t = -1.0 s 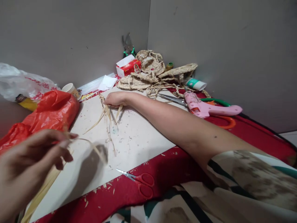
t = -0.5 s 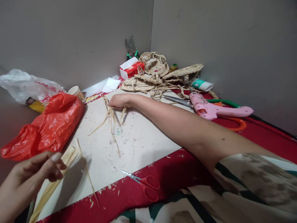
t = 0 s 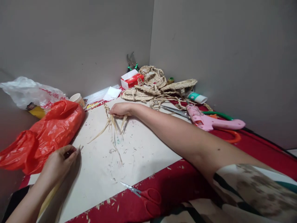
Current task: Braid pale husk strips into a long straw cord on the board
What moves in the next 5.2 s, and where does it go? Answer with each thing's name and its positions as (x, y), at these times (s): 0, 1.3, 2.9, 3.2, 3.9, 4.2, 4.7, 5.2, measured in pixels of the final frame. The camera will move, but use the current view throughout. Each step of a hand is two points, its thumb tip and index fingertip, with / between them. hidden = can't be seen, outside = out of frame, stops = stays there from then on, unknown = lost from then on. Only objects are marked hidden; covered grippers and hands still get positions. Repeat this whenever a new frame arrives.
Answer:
braided straw cord with loose ends: (111, 119) (111, 117) (110, 118) (108, 113) stops
thin pale husk strip: (80, 149) (96, 145) hidden hidden hidden hidden hidden hidden
left hand: (79, 152)/(75, 155) (112, 117)/(108, 119) (108, 117)/(102, 105) (106, 114)/(106, 111) (105, 111)/(102, 105) (109, 112)/(109, 114) (109, 115)/(106, 114) (108, 114)/(110, 117)
right hand: (108, 114)/(114, 115) (108, 113)/(114, 115) (106, 116)/(108, 115) unknown

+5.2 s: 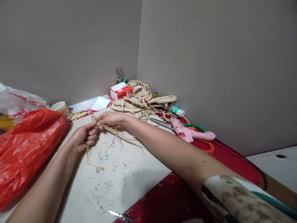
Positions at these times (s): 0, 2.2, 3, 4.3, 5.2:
braided straw cord with loose ends: (96, 123) (93, 130) (96, 127) stops
left hand: (97, 126)/(98, 130) (99, 129)/(92, 132) (102, 129)/(99, 131) (92, 127)/(91, 130) (98, 129)/(95, 135)
right hand: (98, 127)/(96, 127) (92, 136)/(97, 138) (94, 125)/(103, 129) (96, 128)/(98, 129) (99, 132)/(101, 134)

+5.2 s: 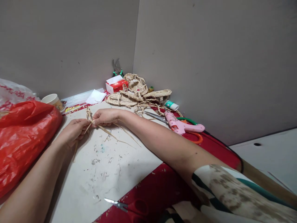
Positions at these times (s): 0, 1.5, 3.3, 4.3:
braided straw cord with loose ends: (91, 121) (87, 126) (92, 122) (91, 119)
wide pale corn husk: hidden hidden outside (40, 190)
left hand: (93, 123)/(90, 128) (93, 125)/(87, 128) (26, 188)/(11, 200) (68, 147)/(68, 146)
right hand: (94, 125)/(96, 127) (88, 129)/(95, 135) (92, 122)/(98, 123) (91, 122)/(98, 122)

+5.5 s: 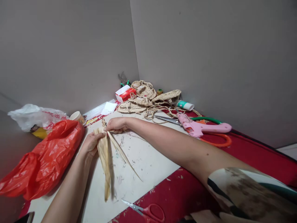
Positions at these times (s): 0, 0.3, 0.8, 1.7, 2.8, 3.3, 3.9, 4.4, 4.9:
wide pale corn husk: (104, 159) (108, 160) (111, 159) (113, 153) (112, 151) (91, 156) (59, 165) stops
narrow pale husk strip: hidden hidden hidden hidden hidden (109, 143) (118, 158) (113, 155) (98, 165)

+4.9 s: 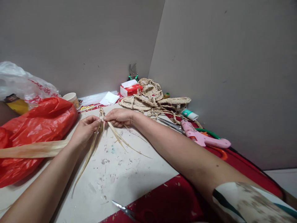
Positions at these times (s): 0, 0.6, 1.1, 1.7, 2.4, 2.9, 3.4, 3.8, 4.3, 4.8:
narrow pale husk strip: (89, 156) (85, 149) (87, 149) hidden hidden hidden hidden hidden hidden hidden
left hand: (104, 120)/(100, 122) (105, 121)/(101, 124) (105, 121)/(100, 122) (108, 124)/(104, 128) (102, 125)/(104, 125) (104, 124)/(102, 130) (102, 127)/(104, 130) (107, 131)/(109, 129) (104, 126)/(105, 124) (106, 124)/(104, 127)
right hand: (104, 119)/(106, 124) (103, 117)/(104, 125) (104, 120)/(110, 122) (104, 121)/(112, 121) (102, 122)/(108, 126) (103, 124)/(110, 127) (102, 126)/(105, 127) (101, 127)/(107, 126) (103, 123)/(105, 127) (105, 123)/(105, 126)

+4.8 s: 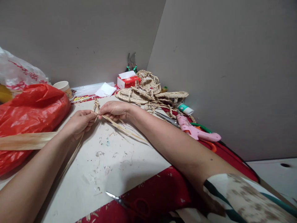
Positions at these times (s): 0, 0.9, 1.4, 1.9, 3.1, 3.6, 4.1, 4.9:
left hand: (100, 116)/(98, 120) (98, 117)/(96, 121) (99, 118)/(93, 121) (100, 118)/(98, 121) (100, 119)/(92, 122) (100, 117)/(94, 120) (100, 117)/(96, 120) (100, 116)/(100, 121)
right hand: (99, 116)/(100, 119) (100, 116)/(101, 121) (100, 118)/(102, 120) (102, 116)/(102, 120) (99, 124)/(100, 124) (96, 107)/(104, 114) (96, 118)/(102, 119) (100, 116)/(101, 121)

